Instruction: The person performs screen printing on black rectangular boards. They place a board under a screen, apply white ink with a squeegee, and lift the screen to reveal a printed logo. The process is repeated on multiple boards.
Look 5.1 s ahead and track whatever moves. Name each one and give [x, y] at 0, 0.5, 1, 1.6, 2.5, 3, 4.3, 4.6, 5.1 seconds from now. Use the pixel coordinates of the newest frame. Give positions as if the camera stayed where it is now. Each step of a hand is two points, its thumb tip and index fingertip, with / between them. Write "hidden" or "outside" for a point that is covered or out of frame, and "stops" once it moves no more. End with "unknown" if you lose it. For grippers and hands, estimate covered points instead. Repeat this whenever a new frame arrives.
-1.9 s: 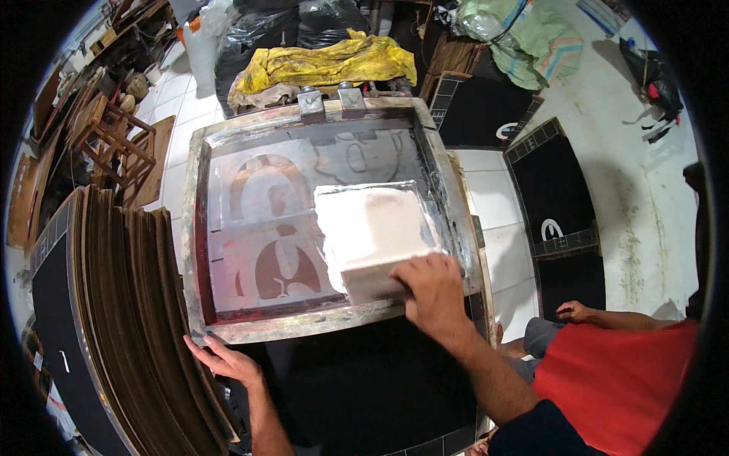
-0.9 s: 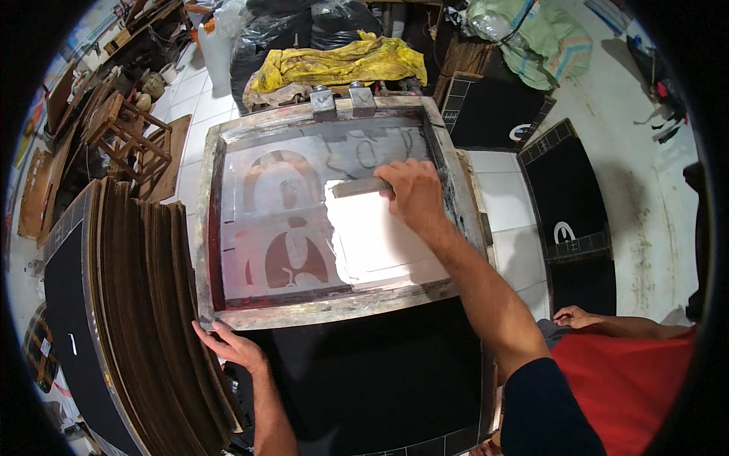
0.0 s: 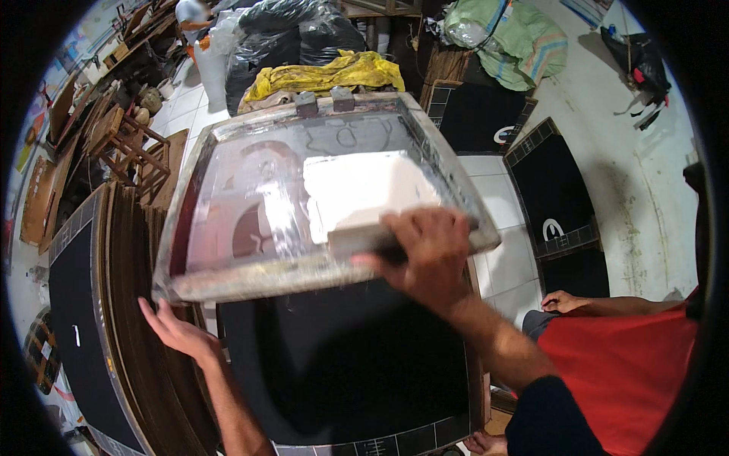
wooden squeegee: [393, 237] outside outside outside outside outside [388, 243] [378, 239] [353, 162]
hinged screen printing frame: [319, 199] [284, 48] [253, 56] [271, 50] [269, 57] [283, 38] [318, 191] [319, 195] [313, 203]
black board with white tag: [80, 319] [80, 319] [88, 339] [143, 368] [286, 331] [345, 318] [352, 360] stops
left hand: [159, 303]/[144, 296] [89, 351]/[79, 328] outside outside outside [274, 445]/[260, 455] [232, 276]/[262, 273] [226, 305]/[212, 314] [207, 302]/[196, 308]
right hand: [359, 262]/[392, 222] outside outside outside outside outside [356, 263]/[381, 235] [365, 252]/[371, 229] [343, 168]/[346, 153]

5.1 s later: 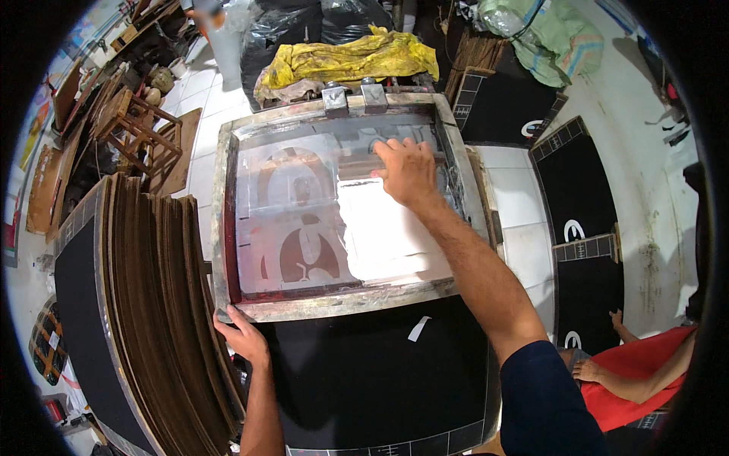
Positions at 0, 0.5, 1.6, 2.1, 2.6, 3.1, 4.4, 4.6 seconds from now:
wooden squeegee: [387, 165] [410, 243] [413, 277] [414, 251] [398, 208] [406, 261] [446, 12] [452, 38]
hinged screen printing frame: [342, 207] [344, 206] [350, 205] [355, 208] [345, 206] [348, 206] [324, 78] [324, 108]
left hand: [229, 308]/[216, 311] [231, 308]/[217, 310] [222, 304]/[211, 306] [218, 319]/[202, 315] [220, 323]/[202, 317] [221, 321]/[203, 315] outside [293, 452]/[293, 448]
right hand: [376, 171]/[380, 155] [413, 252]/[406, 235] [420, 277]/[412, 269] [420, 251]/[414, 243] [407, 214]/[398, 200] [421, 271]/[413, 258] [397, 19]/outside [402, 51]/[463, 8]

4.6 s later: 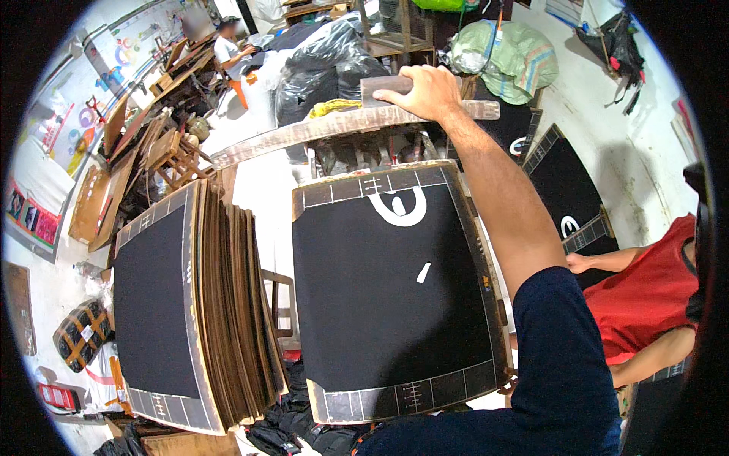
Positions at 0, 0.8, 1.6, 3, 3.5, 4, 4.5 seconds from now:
wooden squeegee: [399, 90] [402, 77] [394, 70] [390, 53] [382, 38] [386, 50] [416, 217]
hinged screen printing frame: [353, 125] [329, 119] [346, 107] [347, 97] [341, 88] [347, 91] [368, 188]
black fabric-covered board: [157, 306] [157, 306] [156, 301] [388, 292] [389, 290] [389, 283] [394, 310]
left hand: [323, 419]/[323, 417] [249, 414]/[244, 409] [230, 412]/[228, 381] [321, 389]/[305, 398] [323, 385]/[301, 390] [312, 348]/[291, 350] [312, 249]/[332, 253]
right hand: [379, 99]/[404, 74] [388, 83]/[413, 64] [377, 77]/[402, 61] [373, 63]/[397, 43] [365, 45]/[396, 32] [367, 61]/[393, 41] [397, 229]/[411, 211]

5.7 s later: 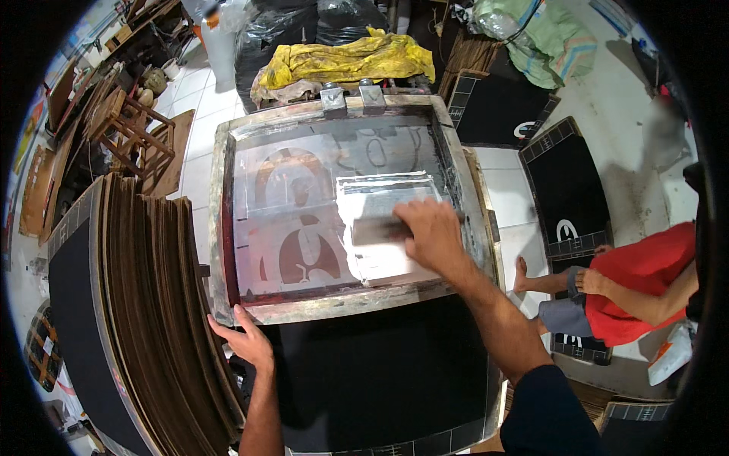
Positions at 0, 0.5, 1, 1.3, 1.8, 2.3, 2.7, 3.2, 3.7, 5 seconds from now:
wooden squeegee: [401, 228] [406, 235] [410, 268] [411, 258] [406, 235] [398, 204] [417, 279] [471, 115] outside outside
hinged screen printing frame: [344, 207] [346, 204] [346, 206] [349, 207] [344, 203] [344, 203] [348, 204] [334, 171] [300, 34] [303, 24]
black board with pink mark: [77, 319] [77, 319] [77, 319] [77, 319] [77, 319] [77, 319] [77, 319] [77, 319] [77, 319] [94, 369]
left hand: [237, 308]/[206, 314] [235, 305]/[208, 311] [230, 301]/[210, 304] [225, 313]/[204, 312] [225, 317]/[204, 314] [225, 316]/[203, 314] [222, 312]/[202, 308] [119, 283]/[87, 265] [180, 447]/[167, 436] outside
right hand: [405, 232]/[399, 217] [411, 243]/[405, 231] [422, 268]/[413, 260] [423, 261]/[412, 245] [413, 241]/[407, 224] [405, 217]/[401, 202] [424, 294]/[417, 272] [428, 136]/[503, 109] outside outside

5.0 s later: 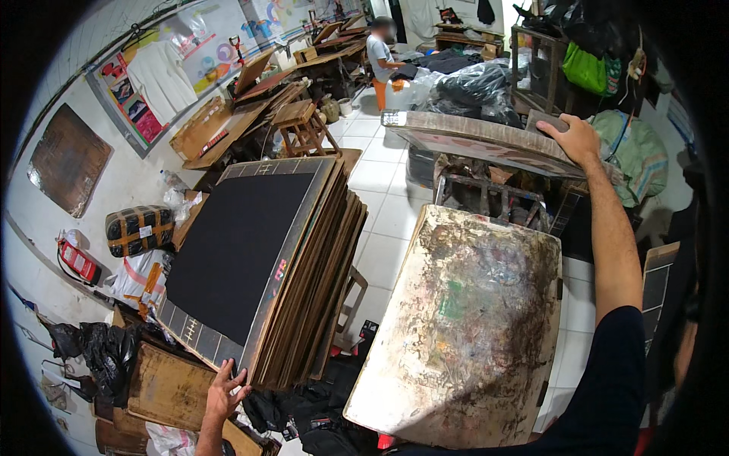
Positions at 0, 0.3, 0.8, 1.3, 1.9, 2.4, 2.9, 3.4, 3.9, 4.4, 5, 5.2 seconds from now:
wooden squeegee: [554, 125] [553, 125] [552, 125] [554, 127] [552, 123] [549, 109] [548, 105] [525, 266] [510, 263] [496, 242] [512, 271] [517, 244]
hinged screen printing frame: [496, 142] [491, 142] [492, 142] [489, 147] [498, 146] [500, 136] [498, 132] [494, 230] [481, 242] [479, 244] [490, 246] [492, 247]
black board with pink mark: [237, 253] [235, 254] [307, 301] [357, 318] [461, 336] [461, 333] [461, 330] [461, 354] stops
left hand: [251, 391]/[244, 371] [242, 391]/[245, 360] [208, 375]/[202, 381] [261, 414]/[270, 424] [353, 401]/[336, 398] [359, 397]/[335, 392] [355, 383]/[334, 379] [421, 253]/[432, 259] [448, 312]/[441, 285] [440, 313]/[438, 289] stops
right hand: [540, 127]/[563, 119] [541, 126]/[564, 118] [540, 126]/[564, 119] [539, 130]/[564, 118] [536, 127]/[559, 112] [537, 108]/[561, 110] [537, 106]/[560, 108] [505, 272]/[525, 261] [504, 268]/[509, 256] [492, 247]/[493, 234] [504, 273]/[502, 271] [508, 243]/[507, 240]

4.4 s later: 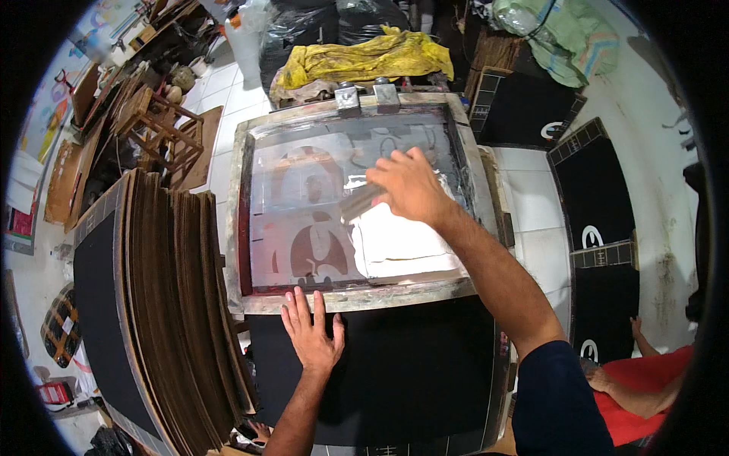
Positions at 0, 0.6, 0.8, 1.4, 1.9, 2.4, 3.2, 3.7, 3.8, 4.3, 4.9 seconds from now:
wooden squeegee: [382, 192] [420, 237] [420, 185] [415, 245] [401, 193] [397, 172] [418, 272] [420, 252] [421, 246] [403, 181] [416, 285]
hinged screen printing frame: [355, 203] [374, 201] [377, 202] [359, 205] stops
left hand: [334, 317]/[316, 291] [328, 318]/[311, 291] [326, 318]/[310, 292] [334, 320]/[317, 292] [335, 323]/[318, 293] [334, 325]/[318, 294] [243, 298]/[232, 295] [239, 312]/[222, 306] stops
right hand: [377, 201]/[374, 180] [408, 244]/[402, 242] [402, 188]/[399, 184] [415, 254]/[412, 245] [403, 202]/[401, 186] [394, 178]/[394, 162] [429, 277]/[418, 267] [430, 256]/[419, 244] [429, 252]/[421, 236] [404, 193]/[400, 168] [431, 301]/[422, 281]

